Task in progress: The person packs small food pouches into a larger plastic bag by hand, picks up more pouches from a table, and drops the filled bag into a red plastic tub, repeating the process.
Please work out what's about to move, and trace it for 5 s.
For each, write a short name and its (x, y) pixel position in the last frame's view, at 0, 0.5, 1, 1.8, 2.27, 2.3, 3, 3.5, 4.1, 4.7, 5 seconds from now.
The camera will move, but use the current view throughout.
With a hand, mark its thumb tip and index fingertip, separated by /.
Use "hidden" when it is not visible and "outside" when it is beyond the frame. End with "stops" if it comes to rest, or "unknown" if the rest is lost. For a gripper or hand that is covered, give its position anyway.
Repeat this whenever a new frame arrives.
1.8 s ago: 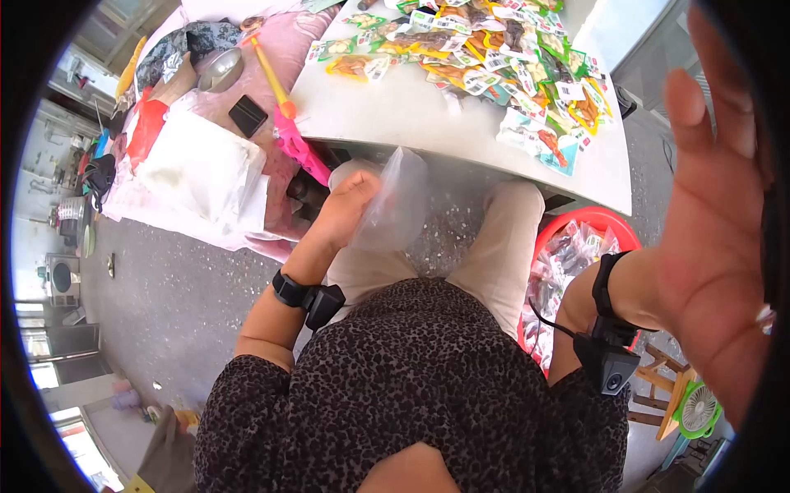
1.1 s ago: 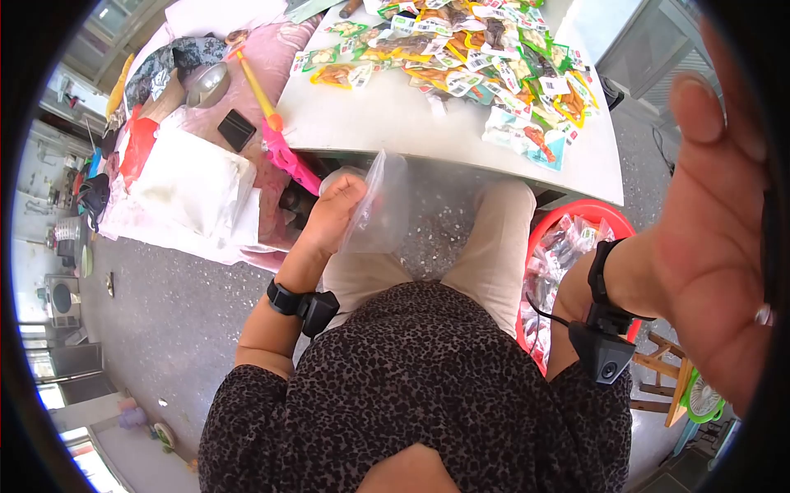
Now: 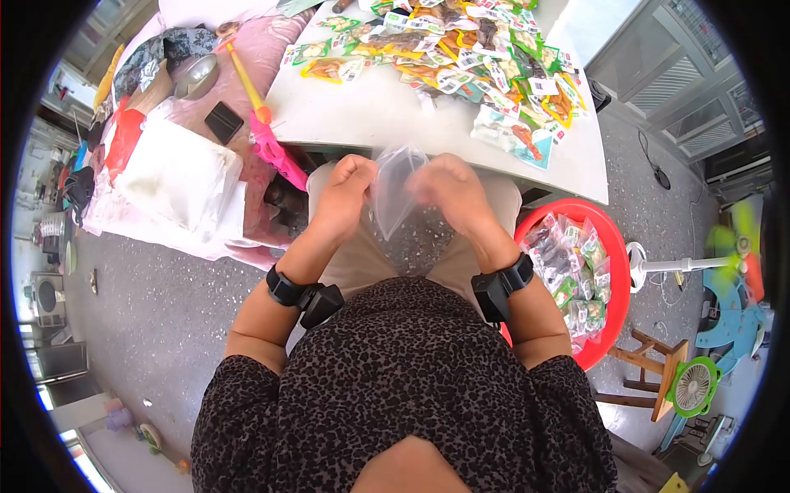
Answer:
clear zip plastic bag: (395, 189) (382, 153) (382, 150) (360, 110) (357, 107) (356, 107) (350, 112) (347, 113) (340, 116) (341, 123) (337, 122)
yellow food pouch: (430, 76) (430, 76) (430, 76) (430, 76) (423, 77) (424, 79) (438, 118) (421, 126) (423, 127) (420, 121) (407, 128)
left hand: (368, 163)/(374, 170) (396, 197)/(388, 171) (371, 177)/(372, 162) (375, 136)/(372, 135) (375, 131)/(373, 132) (375, 131)/(373, 133) (375, 127)/(373, 128) (384, 127)/(380, 129) (382, 126)/(380, 127) stops
right hand: (423, 173)/(420, 176) (400, 178)/(401, 178) (396, 163)/(398, 164) (461, 89)/(463, 91) (447, 90)/(448, 92) (448, 92)/(450, 94) (465, 124)/(462, 114) (446, 124)/(441, 115) (450, 124)/(447, 118) (444, 119)/(442, 113) (424, 129)/(415, 118)

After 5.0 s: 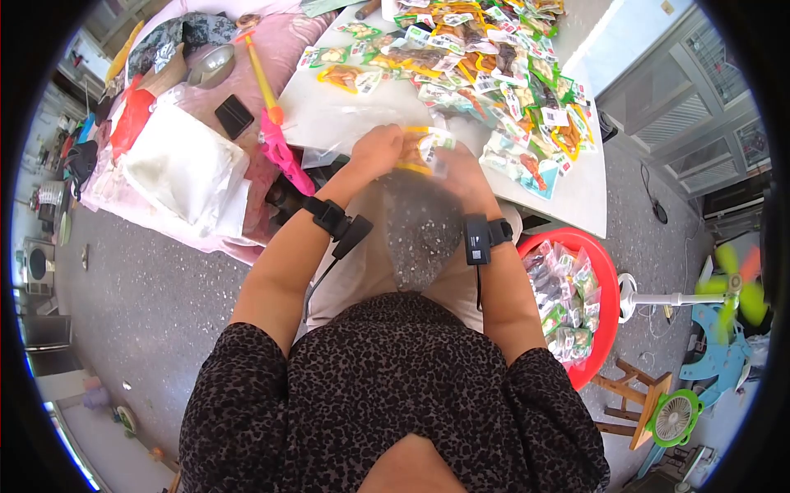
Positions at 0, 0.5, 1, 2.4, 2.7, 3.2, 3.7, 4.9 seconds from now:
clear zip plastic bag: (351, 133) (361, 127) (367, 127) (382, 123) (385, 125) (384, 123) (385, 129) (375, 129)
yellow food pouch: (421, 149) (407, 145) (384, 137) (386, 122) (387, 121) (387, 122) (383, 123) (381, 108)
yellow food pouch: hidden hidden hidden (510, 148) (515, 166) (465, 171) (432, 155) (373, 132)
left hand: (398, 139)/(397, 140) (400, 145)/(398, 144) (399, 149)/(396, 149) (409, 153)/(407, 153) (409, 153)/(408, 153) (409, 147)/(408, 148) (420, 145)/(416, 143) (385, 97)/(376, 89)
right hand: (436, 151)/(428, 138) (423, 148)/(417, 139) (421, 155)/(419, 161) (520, 175)/(522, 159) (531, 179)/(531, 164) (488, 175)/(491, 164) (449, 153)/(444, 140) (447, 146)/(448, 141)

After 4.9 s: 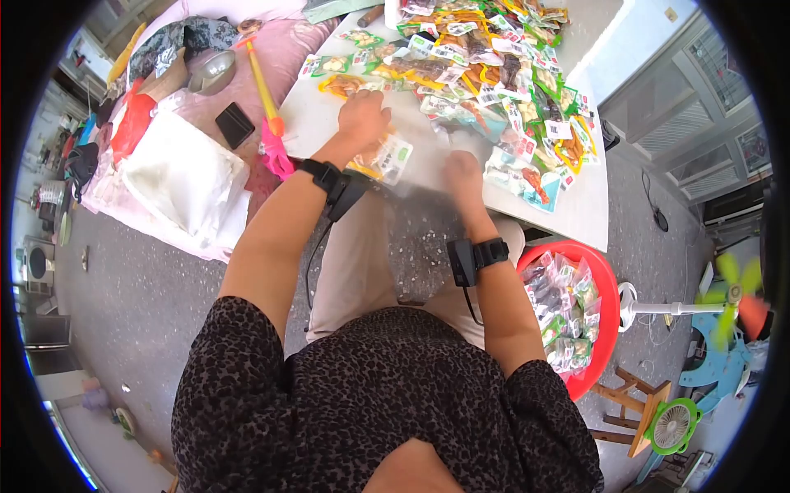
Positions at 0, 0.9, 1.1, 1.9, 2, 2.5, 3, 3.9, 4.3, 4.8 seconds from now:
clear zip plastic bag: (380, 150) (380, 150) (380, 150) (376, 147) (376, 147) (374, 145) (371, 142) (385, 144) (373, 156) (409, 164)
yellow food pouch: (379, 159) (379, 159) (379, 159) (373, 153) (374, 153) (359, 155) (351, 151) (340, 133) (343, 178) hidden
yellow food pouch: (349, 88) (382, 65) (401, 90) (467, 191) (455, 193) (401, 151) (382, 137) (380, 132) (379, 182) (411, 175)
left hand: (387, 110)/(378, 101) (374, 75)/(373, 71) (452, 168)/(450, 160) (416, 176)/(411, 173) (417, 175)/(411, 173) (409, 175)/(405, 173) (408, 178)/(403, 175) (374, 162)/(378, 149) (352, 105)/(361, 103) (373, 127)/(380, 125)
right hand: (449, 162)/(451, 156) (462, 141)/(454, 139) (464, 150)/(454, 143) (484, 198)/(483, 186) (473, 197)/(471, 185) (427, 151)/(421, 142) (419, 162)/(416, 161) (458, 163)/(460, 157) (452, 126)/(455, 108) (470, 151)/(470, 148)

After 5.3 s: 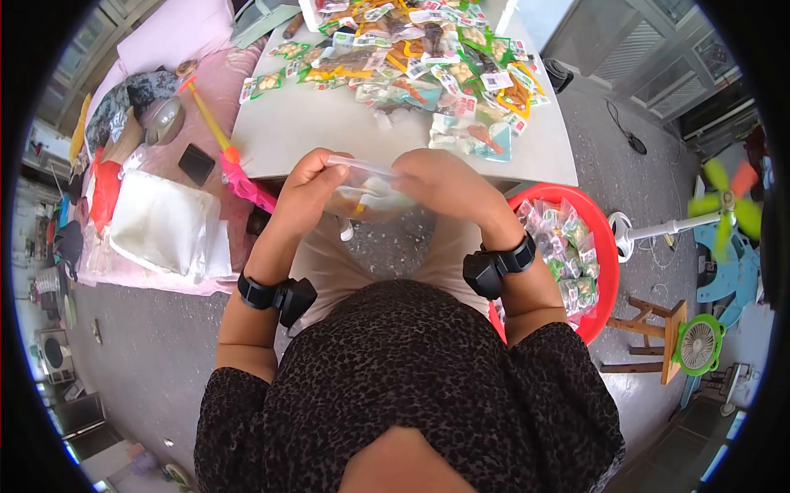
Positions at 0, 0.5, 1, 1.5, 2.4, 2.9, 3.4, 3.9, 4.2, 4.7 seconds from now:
clear zip plastic bag: (368, 191) (505, 222) (556, 264) (553, 310) (575, 326) stops
yellow food pouch: (370, 200) (485, 228) (553, 270) (548, 309) (583, 328) hidden hidden hidden hidden hidden
clear zip plastic bag: hidden hidden hidden hidden hidden hidden (164, 218) (161, 223) (209, 200) (313, 207)
left hand: (340, 166)/(347, 164) (352, 196)/(357, 198) (344, 212)/(345, 214) (342, 213)/(344, 214) (342, 216)/(343, 215) (270, 195)/(272, 193) (186, 225)/(182, 229) (168, 220)/(171, 223) (209, 198)/(213, 199) (311, 206)/(309, 207)
right hand: (400, 183)/(401, 175) (518, 221)/(516, 218) (567, 264)/(568, 267) (575, 315)/(574, 318) (555, 309)/(556, 309) (472, 204)/(473, 194) (433, 203)/(432, 193) (432, 202)/(431, 195) (406, 198)/(407, 192) (333, 213)/(330, 216)

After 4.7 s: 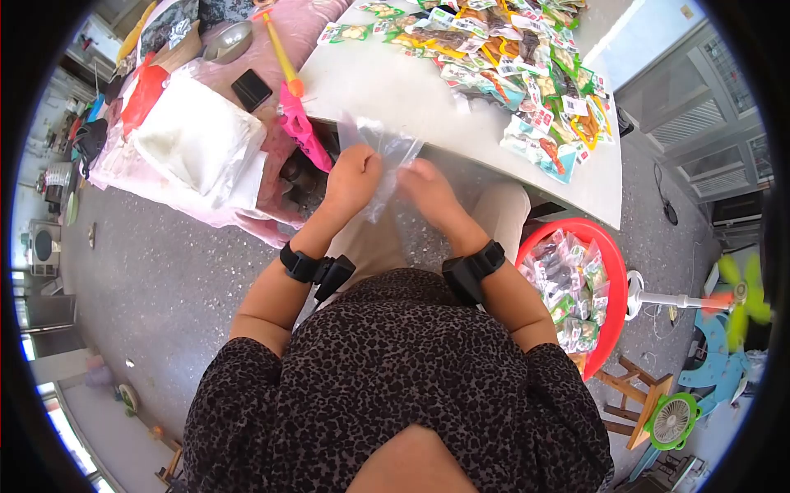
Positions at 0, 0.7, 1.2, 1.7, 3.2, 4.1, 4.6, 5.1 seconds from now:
clear zip plastic bag: (378, 160) (379, 174) (378, 183) (385, 150) (403, 115) (406, 126) (400, 113) (408, 109)
blue and white food pouch: (541, 148) (541, 148) (541, 148) (541, 148) (525, 168) (499, 131) (449, 140) (426, 115)
left hand: (376, 159)/(372, 160) (404, 186)/(404, 187) (404, 193)/(404, 199) (371, 154)/(371, 147) (419, 128)/(415, 126) (453, 135)/(447, 134) (446, 143)/(436, 140) (428, 138)/(427, 129)
right hand: (398, 173)/(393, 175) (412, 174)/(407, 183) (414, 176)/(411, 185) (421, 163)/(419, 169) (523, 149)/(535, 138) (526, 140)/(532, 151) (461, 162)/(459, 151) (449, 144)/(445, 148)

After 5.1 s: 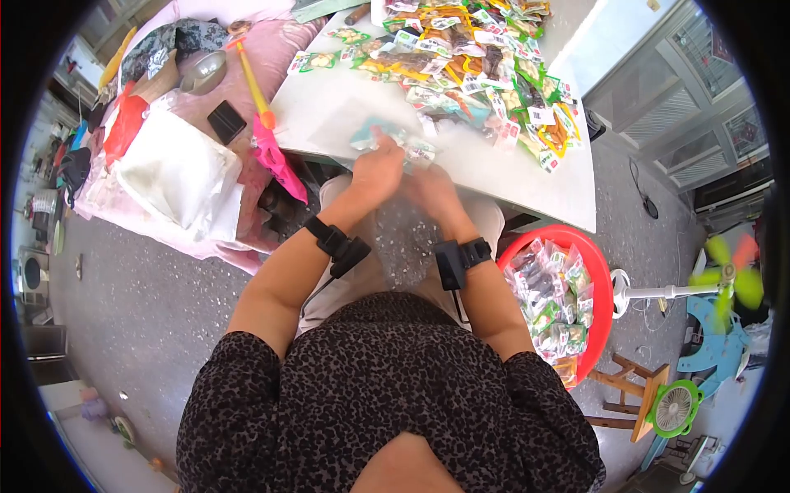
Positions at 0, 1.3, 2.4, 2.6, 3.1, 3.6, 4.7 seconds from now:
blue and white food pouch: (391, 141) (368, 124) (367, 123) (367, 127) (367, 127) (368, 124) (361, 116)
blue and white food pouch: (449, 105) (449, 103) (450, 147) (440, 182) (441, 175) (449, 177) (391, 146)
left hand: (395, 163)/(393, 155) (391, 152)/(387, 151) (397, 150)/(391, 147) (413, 149)/(416, 151) (435, 162)/(440, 160) (397, 165)/(388, 155) (396, 158)/(391, 157)
right hand: (416, 167)/(413, 172) (446, 111)/(449, 100) (481, 140)/(488, 147) (467, 167)/(476, 169) (476, 208)/(458, 190) (470, 198)/(471, 184) (418, 166)/(415, 161)

